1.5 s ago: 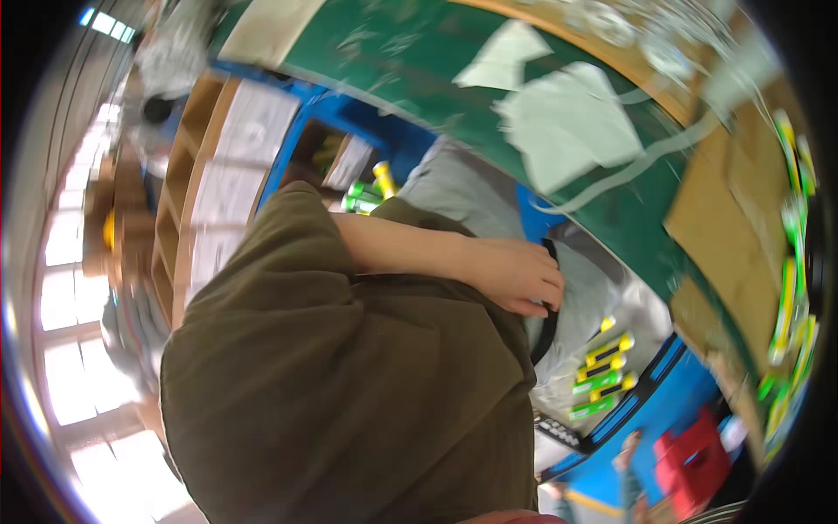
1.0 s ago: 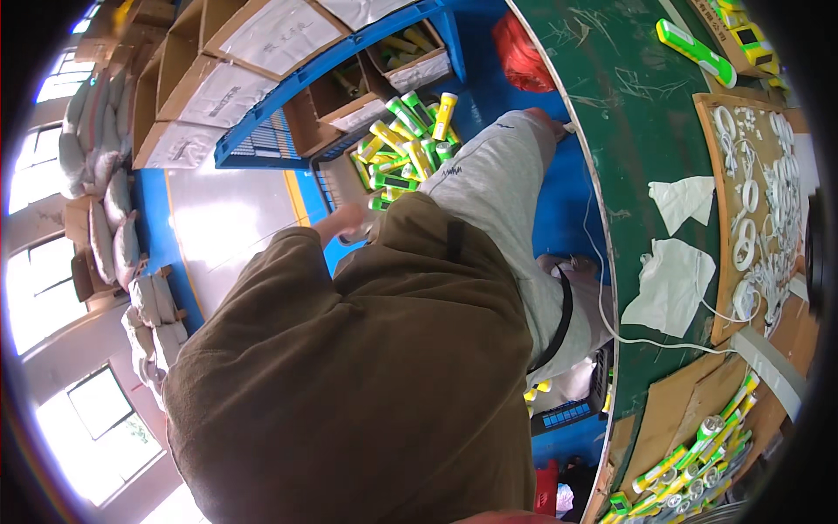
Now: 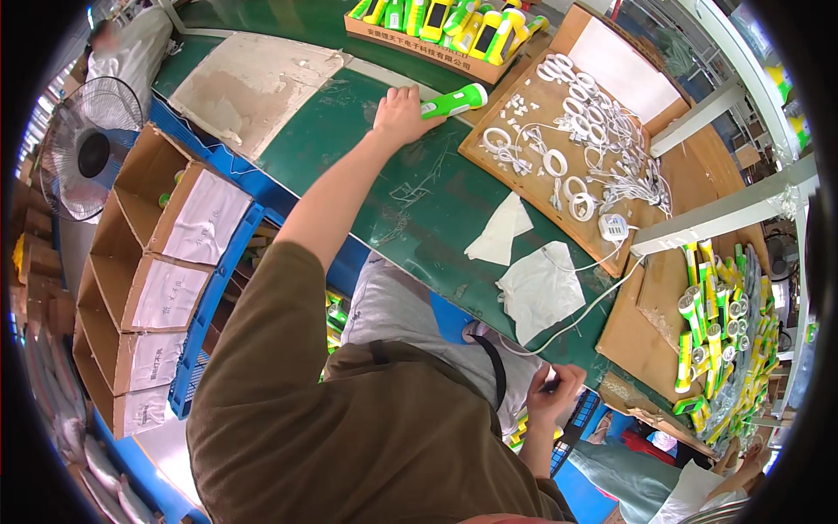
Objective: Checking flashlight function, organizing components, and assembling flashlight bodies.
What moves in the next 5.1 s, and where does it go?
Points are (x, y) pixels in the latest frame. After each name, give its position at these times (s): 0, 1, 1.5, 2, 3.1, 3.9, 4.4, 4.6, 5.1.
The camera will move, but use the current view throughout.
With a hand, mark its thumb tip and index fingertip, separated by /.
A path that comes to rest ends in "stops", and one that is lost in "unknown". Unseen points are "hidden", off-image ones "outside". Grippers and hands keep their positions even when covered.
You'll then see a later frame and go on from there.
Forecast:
green flashlight: (448, 103) (292, 301) (292, 301) (292, 301) hidden hidden hidden hidden hidden
green flashlight: hidden hidden hidden hidden (272, 395) (256, 415) stops
yellow and green flashlight: hidden hidden hidden hidden (338, 364) (322, 373) (335, 382) (338, 381) (291, 390)
gray plastic stool: hidden (338, 395) (353, 423) (372, 405) (317, 424) stops
left hand: (435, 110)/(418, 88) (301, 378)/(286, 371) (362, 449)/(358, 447) (325, 481)/(327, 470) (316, 396)/(318, 395) (292, 378)/(291, 380) (291, 376)/(289, 377) stops
right hand: (548, 366)/(556, 368) (540, 342)/(558, 330) (494, 256)/(497, 223) (431, 407)/(420, 401) (328, 363)/(322, 349) (334, 376)/(325, 372) (351, 374)/(341, 367) (355, 375)/(347, 366) (312, 366)/(314, 356)

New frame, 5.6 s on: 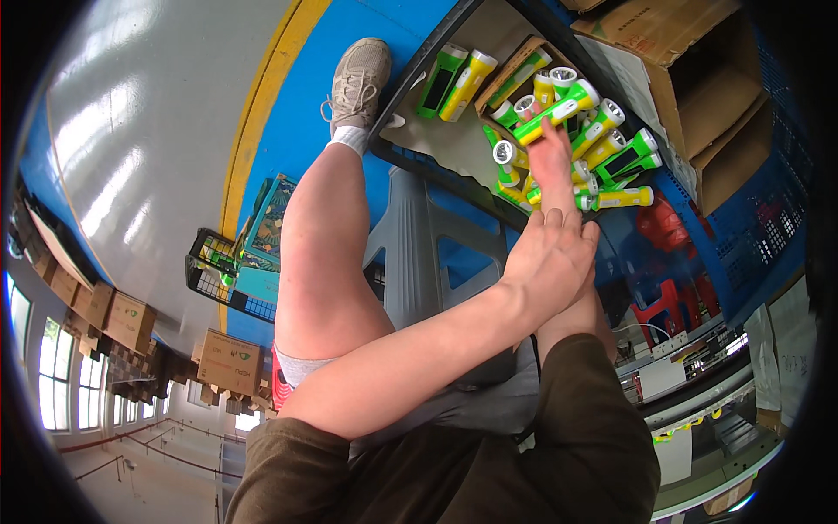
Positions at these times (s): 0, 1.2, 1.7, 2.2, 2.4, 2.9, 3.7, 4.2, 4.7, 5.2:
yellow and green flashlight: (557, 113) (456, 79) (456, 79) (456, 79) (456, 79) hidden hidden hidden hidden hidden
green and yellow flashlight: hidden (547, 118) (494, 100) stops
green flashlight: hidden hidden (531, 125) (533, 129) (513, 116) (447, 94) stops
yellow flashlight: hidden hidden hidden hidden hidden hidden (530, 121) (607, 177) (571, 199) (493, 150)
left hand: (589, 266)/(584, 239) (597, 271)/(590, 238) (605, 270)/(599, 243) (599, 270)/(592, 239) (603, 270)/(596, 241) (606, 266)/(601, 239) (604, 269)/(600, 242) (570, 234)/(566, 158) (574, 258)/(563, 210) (584, 264)/(575, 232)
right hand: (557, 119)/(556, 106) (550, 123)/(545, 109) (524, 128)/(546, 115) (524, 121)/(527, 112) (503, 123)/(508, 99) (516, 89)/(528, 95) (496, 134)/(508, 137) (529, 203)/(536, 197) (543, 200)/(532, 186) (464, 155)/(486, 144)

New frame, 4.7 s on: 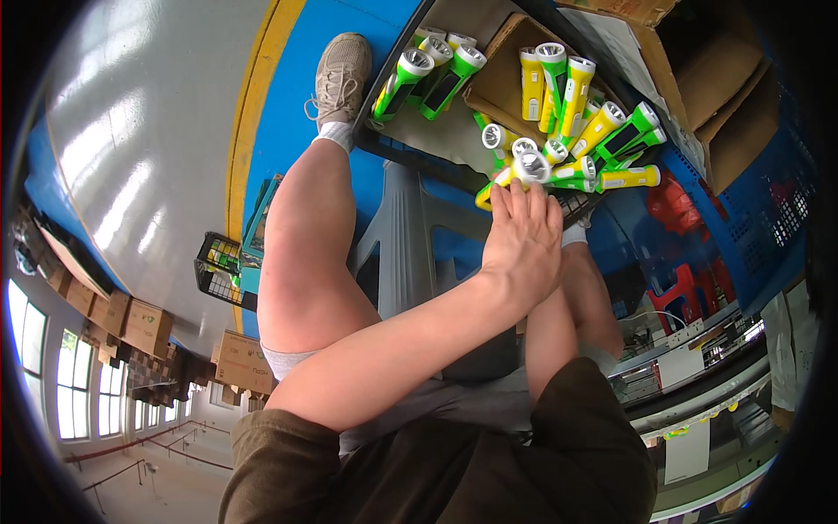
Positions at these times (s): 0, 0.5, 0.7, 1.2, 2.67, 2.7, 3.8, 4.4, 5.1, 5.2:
yellow flashlight: (513, 178) (457, 136) (473, 134) (434, 62) stops
yellow flashlight: (532, 84) (532, 84) (532, 84) (534, 83) (487, 37) (487, 37) (487, 37) (487, 37) hidden hidden
green flashlight: hidden hidden hidden (490, 86) (508, 82) (507, 75) (447, 26) stops
green flashlight: (553, 79) (553, 79) (553, 79) (553, 79) (553, 79) (553, 79) (524, 70) (466, 38) stops
yellow and green flashlight: (575, 96) (575, 96) (575, 96) (575, 96) (575, 96) (575, 96) (575, 96) (554, 93) (522, 111) (499, 127)
left hand: (560, 243)/(542, 192) (570, 249)/(557, 215) (572, 251)/(562, 217) (574, 250)/(559, 223) (580, 243)/(566, 217) stops
right hand: (528, 184)/(517, 170) (445, 146)/(466, 133) (457, 133)/(481, 135) (514, 108)/(542, 99) (509, 100)/(536, 105) (507, 95)/(532, 101) (497, 90)/(511, 99) (532, 101)/(558, 101) (531, 122)/(503, 122) (513, 137)/(491, 137)

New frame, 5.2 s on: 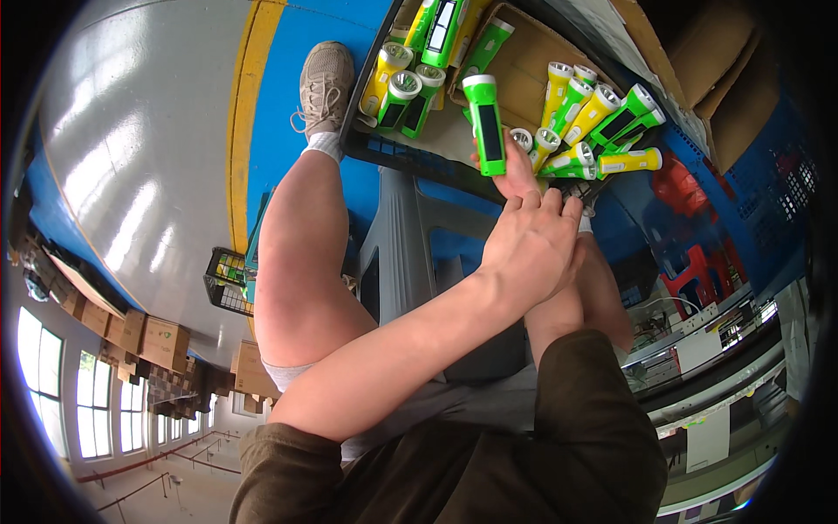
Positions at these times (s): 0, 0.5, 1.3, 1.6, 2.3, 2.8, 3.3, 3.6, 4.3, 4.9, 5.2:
yellow and green flashlight: (486, 124) (447, 143) stops
green and yellow flashlight: hidden (495, 132) (468, 132) (454, 137) (483, 151) stops
yellow and green flashlight: hidden hidden hidden hidden hidden hidden (526, 179) (526, 179) (526, 177) (538, 186) (546, 181)
left hand: (576, 243)/(566, 212) (571, 245)/(561, 212) (577, 245)/(565, 214) (574, 243)/(561, 214) (577, 247)/(566, 218) (574, 246)/(564, 213) (556, 274)/(549, 241) (543, 278)/(539, 247) (545, 260)/(539, 233) (544, 259)/(536, 235) (545, 260)/(542, 228)
right hand: (507, 131)/(484, 133) (491, 165)/(501, 144) (465, 145)/(482, 126) (455, 149)/(459, 131) (478, 178)/(487, 161) (512, 177)/(517, 152) (538, 143)/(547, 138) (529, 192)/(536, 176) (526, 194)/(537, 178) (535, 206)/(538, 195) (543, 196)/(559, 188)

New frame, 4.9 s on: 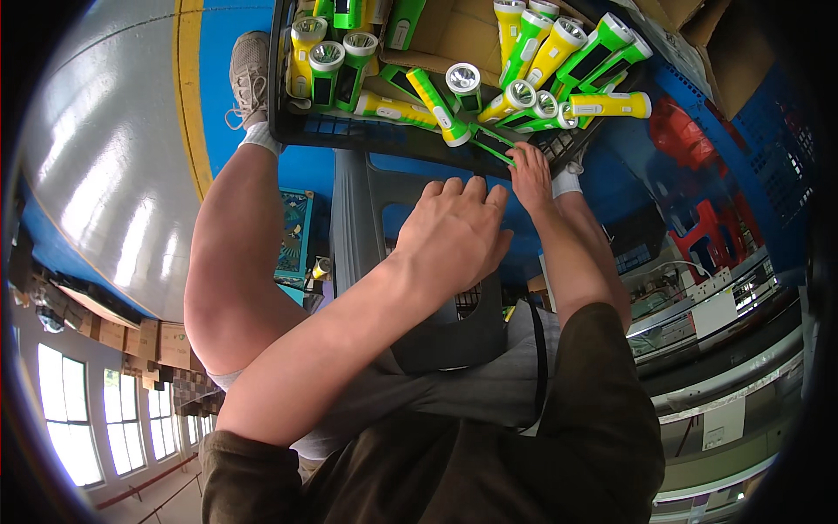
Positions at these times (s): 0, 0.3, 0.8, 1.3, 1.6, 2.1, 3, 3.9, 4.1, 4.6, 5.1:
green flashlight: (405, 20) (405, 20) (405, 20) (405, 20) (405, 20) (405, 20) (423, 8) (456, 74) (418, 34) (410, 13) (410, 13)
yellow and green flashlight: (550, 121) (550, 121) (539, 126) (524, 125) (527, 120) (528, 125) (495, 78) (497, 67) (459, 21) outside outside
green and yellow flashlight: (524, 47) (524, 47) (524, 47) (524, 47) (524, 47) (524, 47) (524, 47) (524, 47) (524, 47) (523, 35) (474, 21)
left hand: (499, 233)/(487, 204) (500, 234)/(493, 195) (501, 232)/(492, 195) (502, 231)/(495, 195) (496, 231)/(490, 192) (502, 230)/(493, 192) (511, 143)/(477, 119) (484, 119)/(412, 86) (488, 130)/(414, 86) (502, 144)/(473, 114) (507, 147)/(484, 123)
right hand: (512, 166)/(512, 152) (521, 153)/(538, 142) (518, 124)/(544, 115) (526, 142)/(541, 138) (524, 133)/(556, 107) (535, 121)/(546, 102) (405, 3)/(427, 7) (484, 96)/(456, 71) (438, 40)/(439, 21) (494, 43)/(530, 36) (457, 28)/(492, 25)

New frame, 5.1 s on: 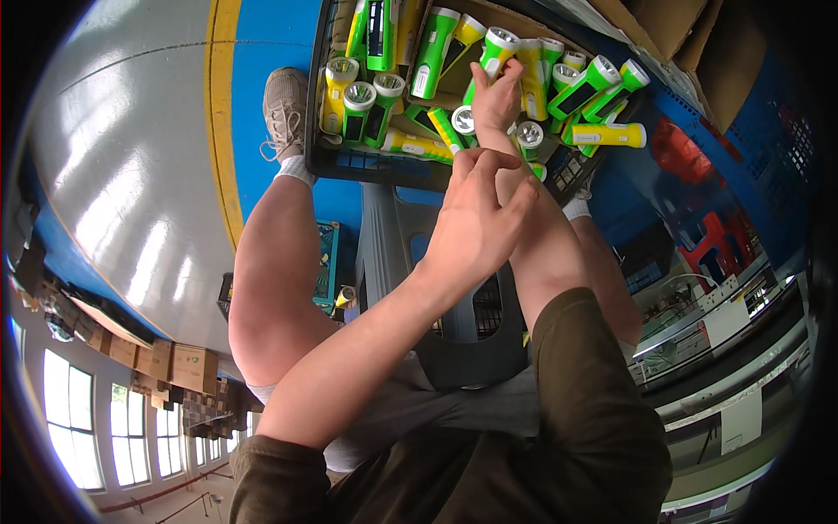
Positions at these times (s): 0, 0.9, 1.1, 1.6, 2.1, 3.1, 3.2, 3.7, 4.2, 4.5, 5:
green and yellow flashlight: (445, 131) (445, 131) (445, 131) (445, 131) (441, 142) (460, 144) stops
green and yellow flashlight: (491, 63) (468, 62) stops
yellow and green flashlight: (532, 77) (527, 71) (512, 73) (409, 148) (424, 145) stops
left hand: (529, 184)/(507, 162) (529, 187)/(507, 171) (532, 190)/(511, 175) (550, 234)/(533, 216) (550, 238)/(533, 222) (517, 283)/(509, 252) (517, 283)/(508, 252) (518, 273)/(508, 245) (529, 262)/(516, 235) (530, 258)/(516, 232) (532, 253)/(517, 228)
right hand: (475, 68)/(507, 64) (486, 84)/(506, 72) (485, 89)/(508, 81) (416, 176)/(427, 154) (458, 168)/(468, 149) (459, 194)/(472, 162) (466, 198)/(473, 172) (503, 93)/(524, 79) (482, 77)/(512, 70) (501, 85)/(529, 85) (481, 86)/(501, 83)

